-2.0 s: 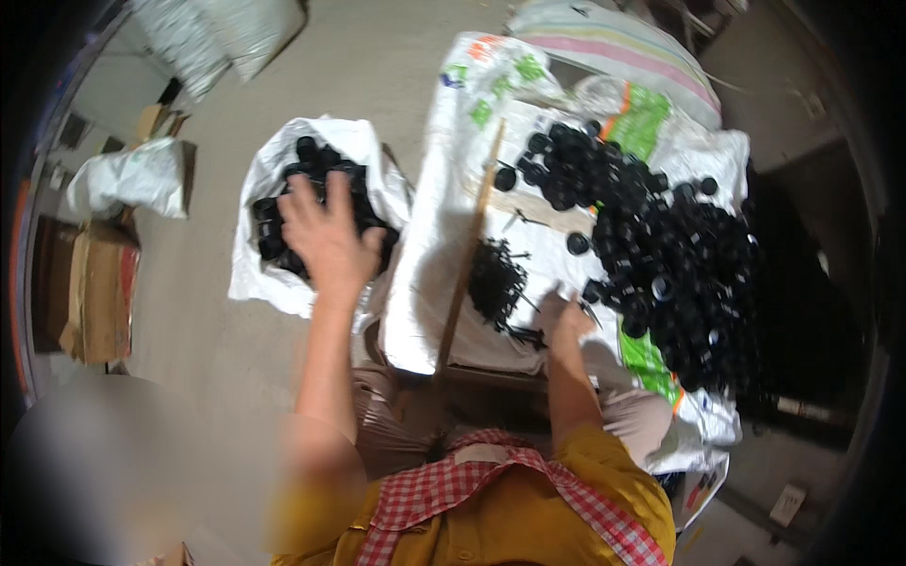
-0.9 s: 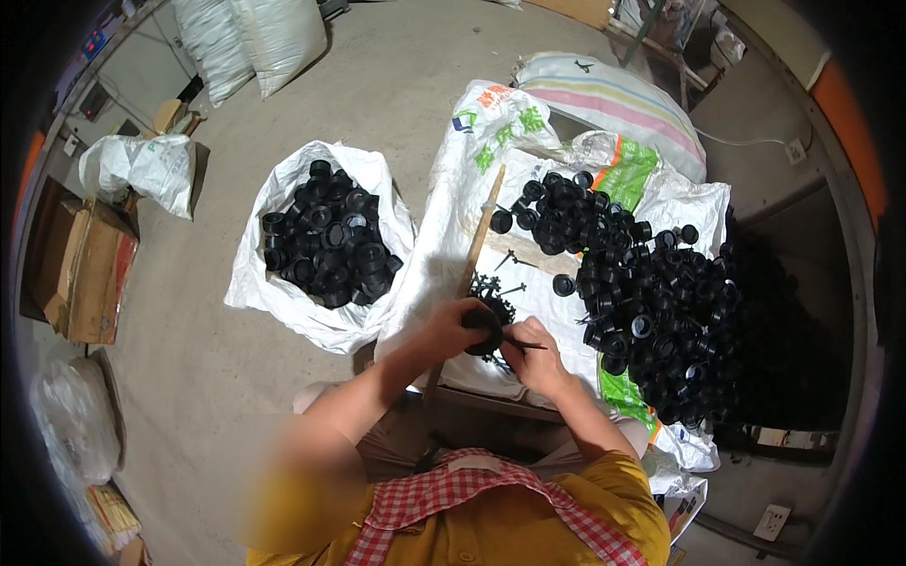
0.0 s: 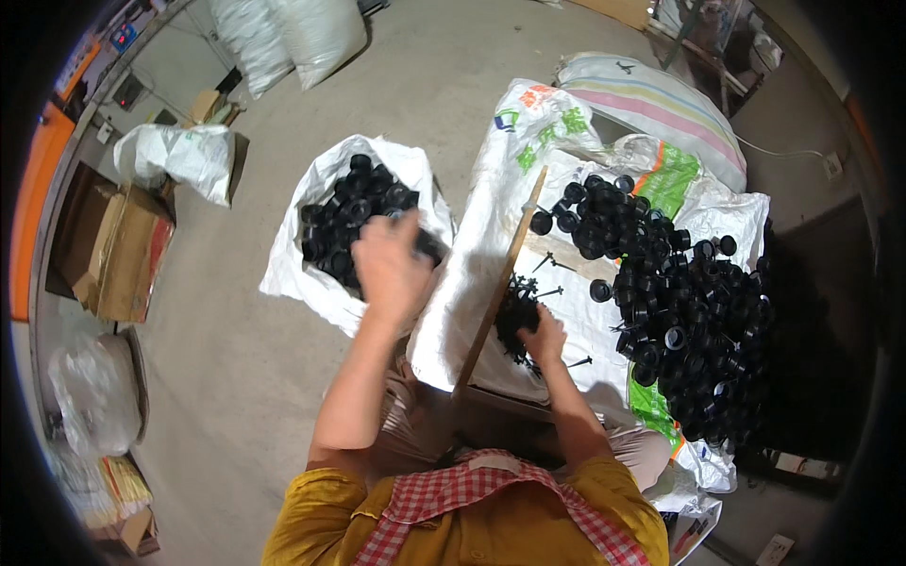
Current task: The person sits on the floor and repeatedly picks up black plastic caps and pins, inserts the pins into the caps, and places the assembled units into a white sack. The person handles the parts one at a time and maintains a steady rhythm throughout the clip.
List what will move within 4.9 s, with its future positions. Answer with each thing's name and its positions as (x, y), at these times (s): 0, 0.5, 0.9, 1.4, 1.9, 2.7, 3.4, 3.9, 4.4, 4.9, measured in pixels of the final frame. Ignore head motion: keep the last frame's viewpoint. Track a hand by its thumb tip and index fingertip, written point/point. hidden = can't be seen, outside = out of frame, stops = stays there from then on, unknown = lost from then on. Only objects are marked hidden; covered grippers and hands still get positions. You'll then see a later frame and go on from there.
pile of black plastic caps: (672, 304) (696, 267) (660, 241) (654, 265) (684, 302) (638, 299) (634, 321) (636, 313) (636, 313) (650, 323)
left hand: (421, 258)/(414, 219) (478, 292)/(472, 249) (468, 293)/(472, 259) (468, 289)/(471, 260) (463, 285)/(468, 260) (462, 274)/(456, 252) (452, 273)/(449, 249) (444, 273)/(440, 251) (434, 276)/(428, 252) (438, 276)/(444, 244)
right hand: (521, 329)/(538, 308) (618, 255)/(629, 246) (637, 205)/(650, 199) (576, 246)/(580, 244) (730, 273)/(746, 269) (662, 309)/(663, 304) (705, 356)/(702, 358) (774, 295)/(789, 284) (756, 301)/(768, 283) (725, 362)/(730, 344)

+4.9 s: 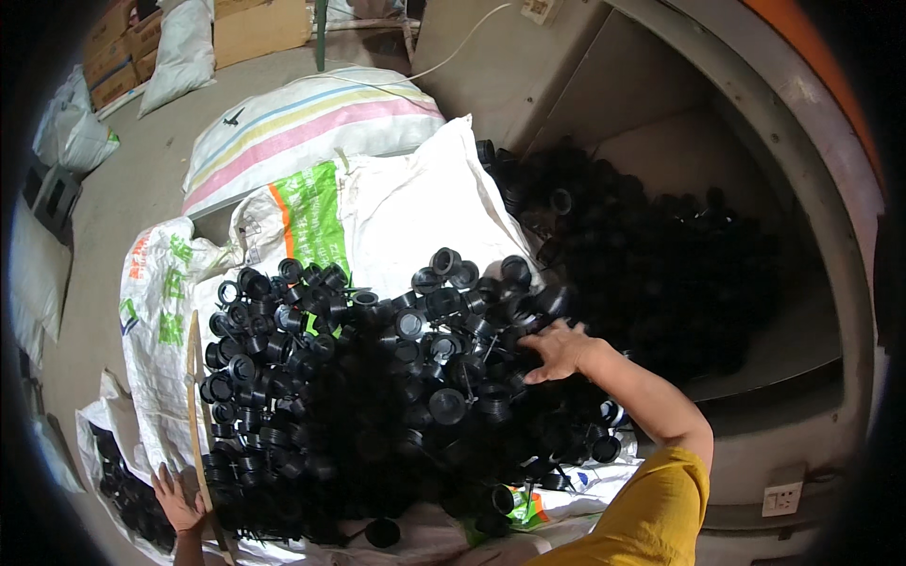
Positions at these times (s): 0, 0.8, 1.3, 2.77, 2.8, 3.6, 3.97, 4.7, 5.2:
pile of black plastic caps: (403, 396) (380, 394) (355, 409) (360, 392) stops
left hand: (192, 496)/(171, 470) (200, 496)/(181, 474) (205, 488)/(191, 469) outside outside outside/(192, 554) (175, 545)/(137, 521) outside outside/(235, 562)
right hand: (527, 382)/(525, 344) (485, 345)/(496, 311) (374, 455)/(375, 430) outside outside (232, 523)/(212, 517) (271, 493)/(268, 482) outside (231, 549)/(234, 546)

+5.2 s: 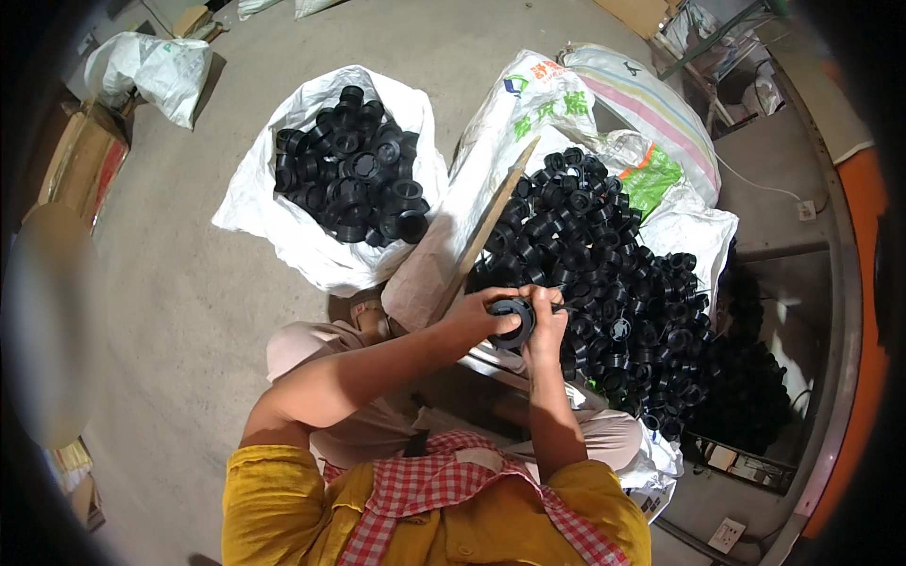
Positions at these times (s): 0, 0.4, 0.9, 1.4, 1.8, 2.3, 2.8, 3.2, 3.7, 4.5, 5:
black plastic cap: hidden hidden hidden hidden hidden (496, 255) (510, 335) (510, 277) hidden hidden hidden
black plastic cap: hidden hidden hidden hidden hidden hidden (543, 350) (537, 368) (437, 194) hidden hidden
black plastic cap: hidden hidden hidden hidden hidden hidden hidden hidden hidden (516, 312) (521, 333)
black plastic cap: hidden hidden hidden hidden hidden hidden hidden hidden hidden (537, 341) (553, 410)
left hand: (519, 320)/(522, 305) (452, 221)/(445, 165) (512, 299)/(506, 258) (521, 310)/(533, 283) (474, 270)/(491, 232) (480, 278)/(476, 237) (508, 345)/(515, 331) (516, 286)/(520, 267) (438, 209)/(441, 152) (527, 323)/(530, 303) (520, 333)/(532, 315)
right hand: (534, 293)/(535, 294) (496, 278)/(523, 252) (536, 299)/(544, 304) (556, 332)/(555, 324) (515, 280)/(519, 271) (515, 260)/(517, 254) (530, 343)/(540, 335) (570, 342)/(559, 338) (520, 269)/(528, 255) (539, 326)/(553, 310) (570, 391)/(556, 388)

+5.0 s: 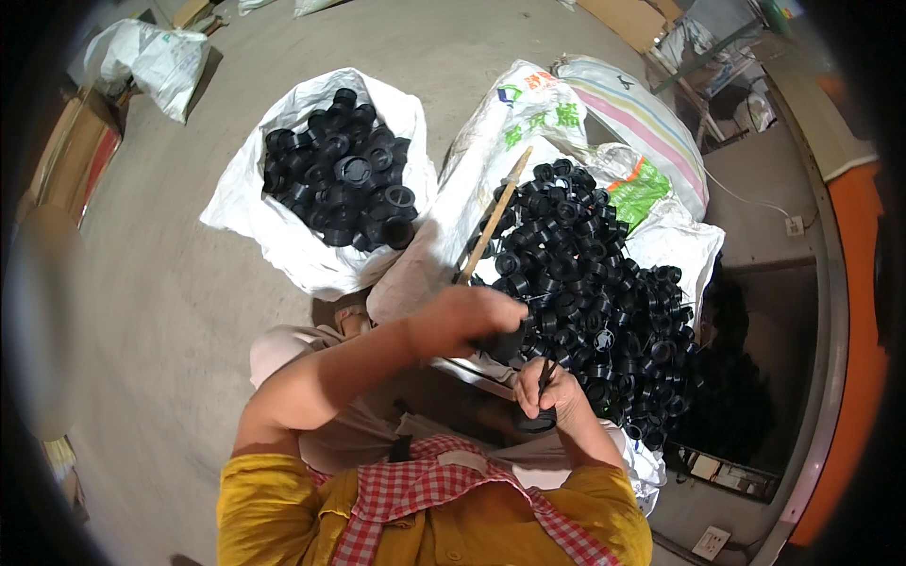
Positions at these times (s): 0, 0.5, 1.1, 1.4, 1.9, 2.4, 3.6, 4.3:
black plastic cap: (535, 416) (473, 283) hidden hidden hidden hidden hidden hidden
black plastic cap: hidden hidden (488, 256) (495, 288) (514, 348) hidden hidden hidden
black plastic cap: hidden hidden hidden (508, 333) (537, 403) (471, 271) hidden hidden
black plastic cap: hidden hidden hidden hidden hidden hidden (493, 335) (479, 304)
left hand: (502, 340)/(514, 322) (465, 284)/(469, 251) (452, 263)/(447, 214) (497, 299)/(488, 266) (506, 349)/(522, 335) (454, 277)/(467, 249) (492, 343)/(501, 320) (489, 304)/(488, 284)
right hand: (552, 398)/(538, 395) (491, 280)/(491, 271) (501, 248)/(502, 249) (523, 304)/(526, 299) (553, 392)/(541, 390) (492, 274)/(494, 260) (505, 349)/(509, 334) (499, 273)/(503, 264)

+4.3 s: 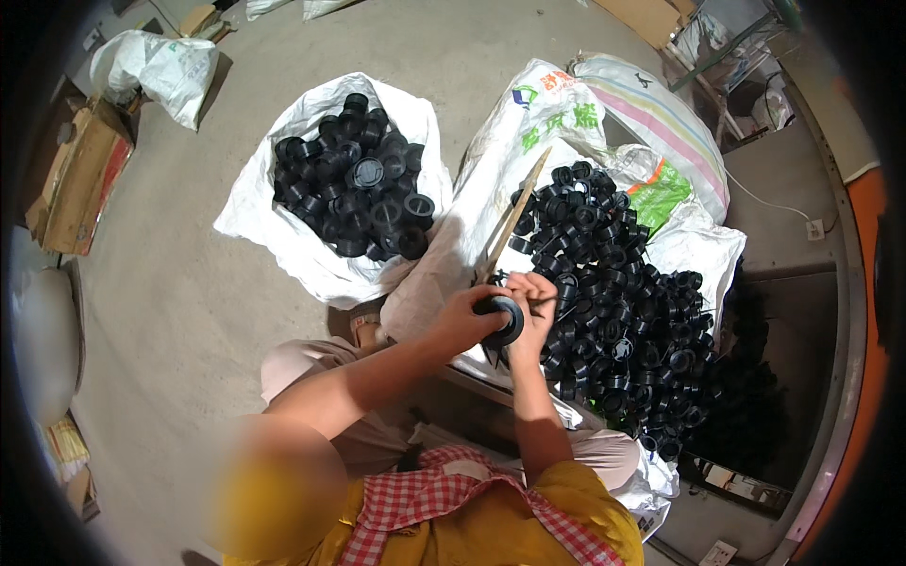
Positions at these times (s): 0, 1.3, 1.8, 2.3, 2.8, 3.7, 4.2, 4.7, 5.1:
black plastic cap: hidden (523, 311) (500, 299) hidden hidden hidden hidden hidden hidden
black plastic cap: hidden hidden (555, 433) (494, 292) hidden hidden hidden hidden hidden
black plastic cap: hidden hidden hidden hidden (559, 299) (512, 367) hidden hidden hidden
black plastic cap: hidden hidden hidden hidden hidden (539, 436) (496, 309) hidden hidden
left hand: (508, 321)/(508, 300) (529, 328)/(533, 295) (507, 306)/(520, 276) (480, 293)/(502, 259) (500, 293)/(494, 252) (513, 374)/(529, 358) (485, 311)/(500, 288) (491, 294)/(510, 244) (519, 321)/(524, 280)
right hand: (520, 288)/(524, 279) (533, 346)/(541, 334) (572, 404)/(559, 402) (519, 289)/(520, 282) (544, 329)/(549, 327) (539, 413)/(526, 409) (499, 293)/(504, 274) (531, 340)/(535, 334) (570, 326)/(567, 311)

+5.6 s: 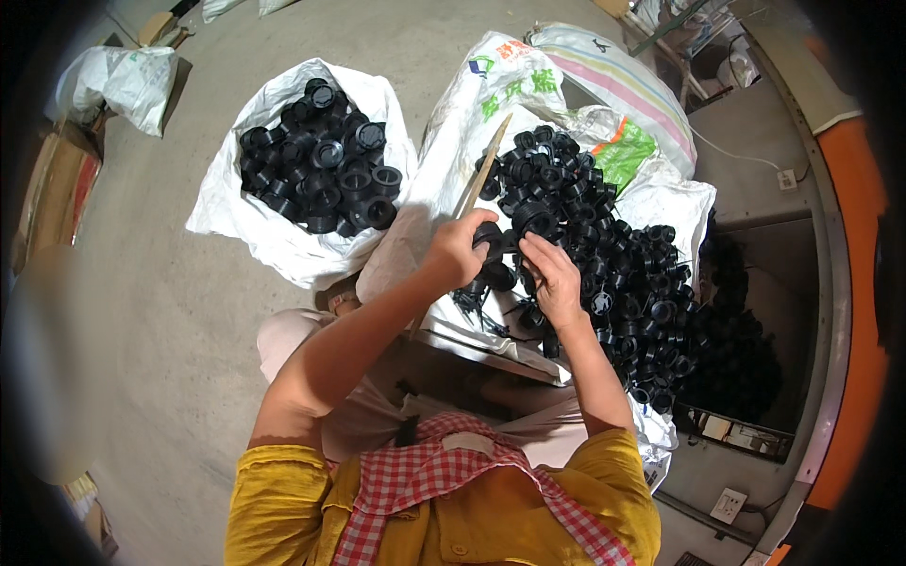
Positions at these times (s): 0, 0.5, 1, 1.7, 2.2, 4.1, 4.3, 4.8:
black plastic cap: (487, 241) (483, 261) (493, 267) hidden hidden hidden hidden hidden
black plastic cap: hidden (518, 247) (557, 367) (410, 171) hidden hidden hidden hidden
black plastic cap: hidden hidden (530, 250) (531, 255) (491, 264) hidden hidden hidden
black plastic cap: hidden hidden hidden hidden hidden (498, 284) (501, 284) (485, 271)
left hand: (485, 250)/(492, 217) (487, 265)/(487, 249) (492, 271)/(500, 260) (418, 200)/(419, 152) (485, 281)/(490, 243) (400, 177)/(399, 149) (430, 212)/(434, 167) (485, 279)/(478, 252)
right hand: (531, 261)/(523, 244) (519, 279)/(511, 266) (572, 325)/(556, 348) (514, 291)/(519, 282) (495, 279)/(498, 252) (490, 295)/(506, 280) (497, 299)/(506, 288) (504, 291)/(515, 288)

